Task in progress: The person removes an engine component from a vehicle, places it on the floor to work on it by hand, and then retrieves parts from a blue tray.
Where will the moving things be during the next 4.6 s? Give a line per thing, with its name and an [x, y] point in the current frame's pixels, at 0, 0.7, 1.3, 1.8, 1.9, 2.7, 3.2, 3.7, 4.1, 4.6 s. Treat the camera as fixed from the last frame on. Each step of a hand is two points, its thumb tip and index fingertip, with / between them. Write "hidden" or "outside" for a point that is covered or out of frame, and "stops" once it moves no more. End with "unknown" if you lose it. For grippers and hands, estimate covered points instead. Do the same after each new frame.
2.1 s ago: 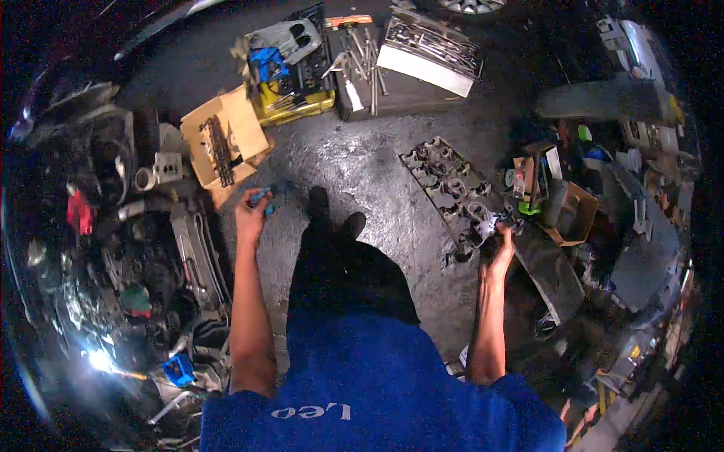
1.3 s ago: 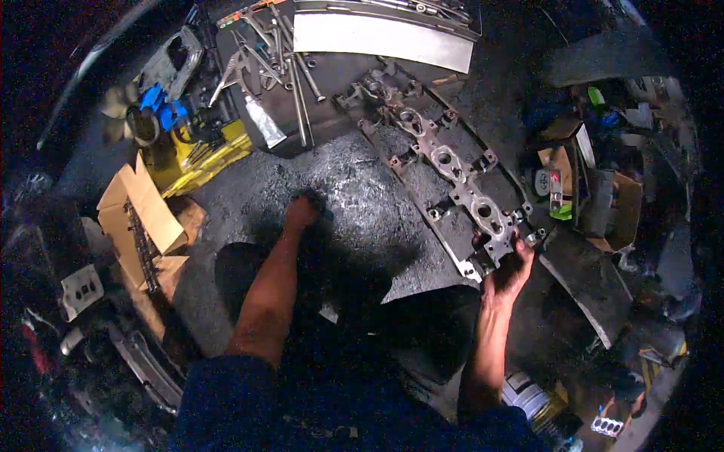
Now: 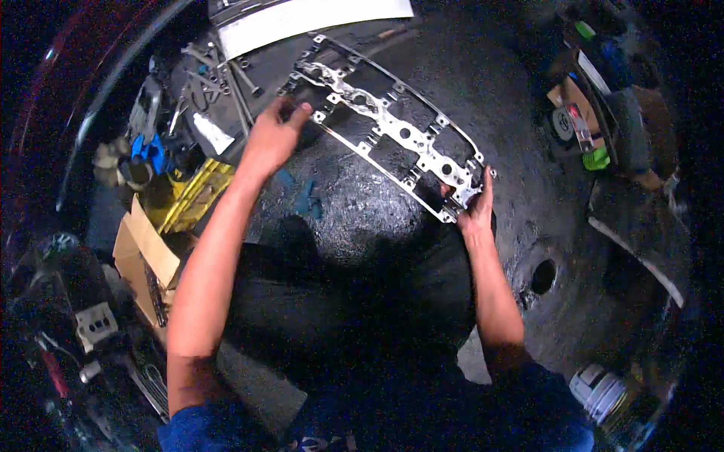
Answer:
metal camshaft carrier frame: [387, 124] [389, 124] [379, 109] [378, 102] [378, 103] [378, 103] [378, 100] [383, 109] [385, 117] [383, 119]
left hand: [306, 105]/[290, 102] [314, 106]/[317, 112] [306, 101]/[310, 103] [300, 97]/[305, 101] [302, 94]/[305, 100] [304, 95]/[302, 103] [301, 101]/[299, 102] [305, 104]/[307, 106] [314, 110]/[317, 115] [316, 114]/[321, 117]

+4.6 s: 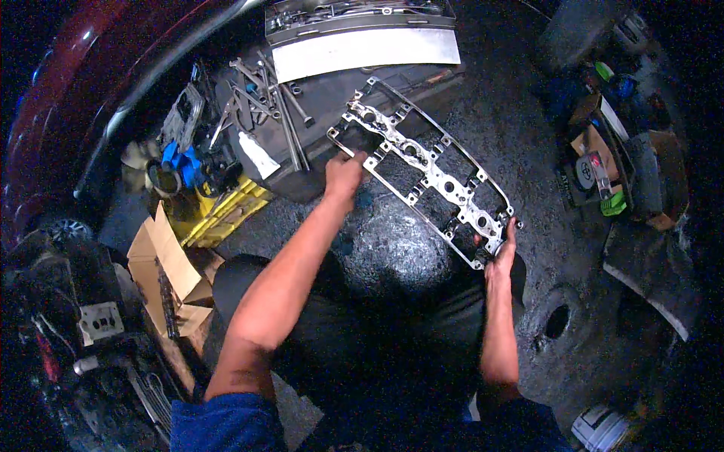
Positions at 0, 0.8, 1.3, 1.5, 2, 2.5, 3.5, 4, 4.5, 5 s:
metal camshaft carrier frame: [428, 167] [430, 174] [434, 183] [432, 191] [389, 197] [378, 195] [428, 185] [429, 181] stops
left hand: [365, 155]/[369, 159] [372, 129]/[369, 130] [362, 127]/[361, 126] [348, 120]/[356, 116] [325, 96]/[358, 83] [310, 100]/[345, 83] [370, 127]/[369, 124] [370, 125]/[375, 124] [369, 120]/[375, 118] [316, 115]/[328, 116]
right hand: [514, 218]/[499, 215] [523, 223]/[510, 212] [533, 248]/[519, 242] [511, 295]/[520, 279] [455, 337]/[462, 311] [441, 327]/[448, 312] [506, 257]/[493, 248] [504, 248]/[491, 240] [504, 245]/[486, 236] [505, 245]/[485, 240]

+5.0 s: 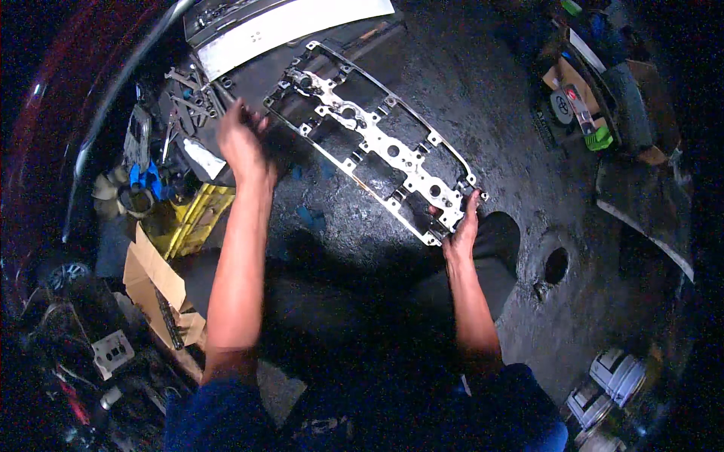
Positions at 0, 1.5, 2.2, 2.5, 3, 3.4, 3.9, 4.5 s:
metal camshaft carrier frame: [373, 138] [372, 140] [380, 137] [389, 156] [338, 101] [206, 48] [235, 12] [237, 10]
left hand: [234, 105]/[247, 102] [344, 165]/[380, 151] [335, 165]/[396, 162] [297, 180]/[319, 163] [269, 157]/[234, 84] [126, 35]/outside unknown
right hand: [477, 193]/[455, 190] [481, 200]/[466, 190] [494, 194]/[471, 188] [527, 220]/[500, 200] [537, 57]/outside unknown

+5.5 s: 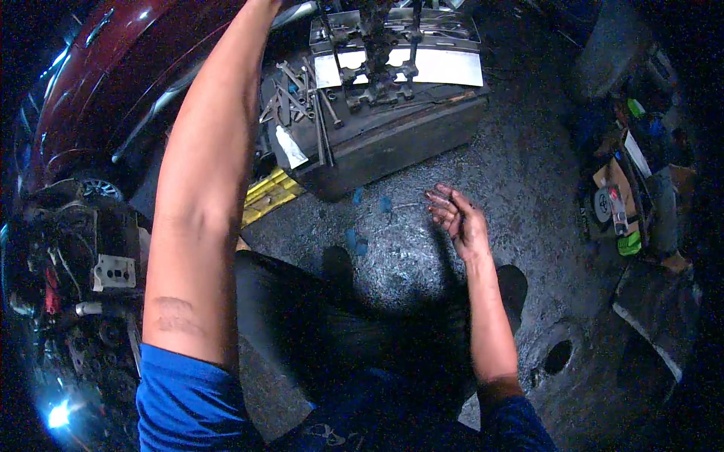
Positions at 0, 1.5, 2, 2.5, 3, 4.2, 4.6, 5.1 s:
metal camshaft carrier frame: [373, 40] [443, 175] [450, 180] [449, 171] [460, 177] [440, 176] [447, 174] [383, 152]
left hand: outside [460, 263]/[479, 228] [358, 131]/[367, 140] [371, 125]/[377, 124] [409, 107]/[407, 106] [390, 135]/[383, 133] [402, 135]/[406, 138] [264, 120]/[287, 124]
right hand: [456, 192]/[440, 189] [519, 247]/[503, 241] [513, 244]/[493, 239] [513, 241]/[495, 240] [500, 256]/[488, 258] [495, 242]/[476, 241] [504, 248]/[484, 245] [545, 206]/[521, 225]

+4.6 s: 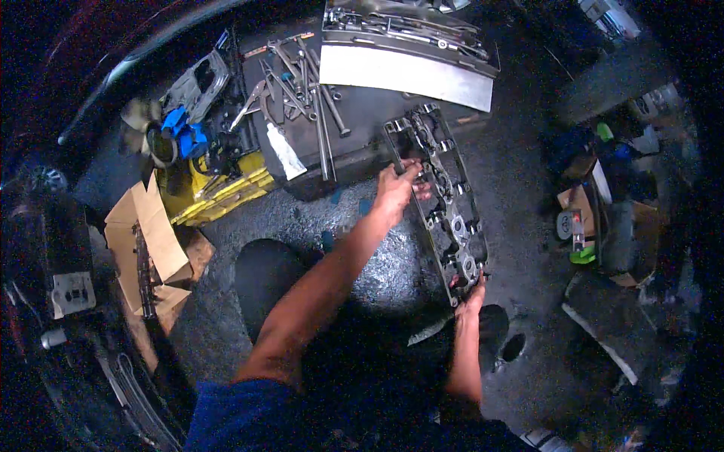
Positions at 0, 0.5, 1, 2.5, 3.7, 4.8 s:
metal camshaft carrier frame: [447, 201] [432, 213] outside outside outside outside
left hand: [419, 163]/[418, 163] [351, 200]/[356, 187] unknown
right hand: [484, 269]/[465, 264] [541, 262]/[516, 271] [324, 344]/[334, 343] outside outside outside

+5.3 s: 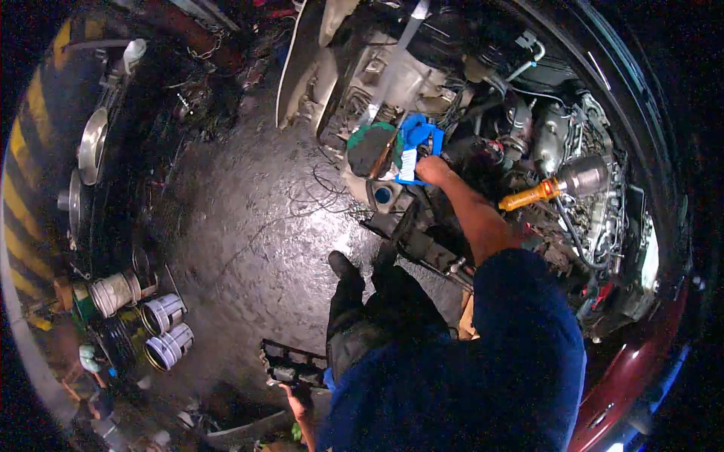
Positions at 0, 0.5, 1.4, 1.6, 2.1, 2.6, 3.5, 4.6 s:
metal camshaft carrier frame: [294, 366] [288, 372] [284, 354] [278, 345] [238, 291] [239, 301] [289, 283] [296, 276]
long metal bolt: hidden hidden [430, 151] [437, 170] [398, 273] [237, 317] [289, 313] [270, 296]
left hand: [279, 382]/[293, 374] [276, 363]/[290, 357] [270, 332]/[284, 329] [270, 325]/[283, 321] [235, 317]/[239, 310] [218, 297]/[236, 308] [272, 304]/[281, 305] [274, 304]/[279, 307]
right hand: [422, 173]/[424, 172] [410, 172]/[412, 171] [429, 152]/[431, 150] [433, 170]/[436, 169] [385, 273]/[394, 256] [258, 324]/[268, 319] [298, 324]/[305, 319] [287, 316]/[290, 311]

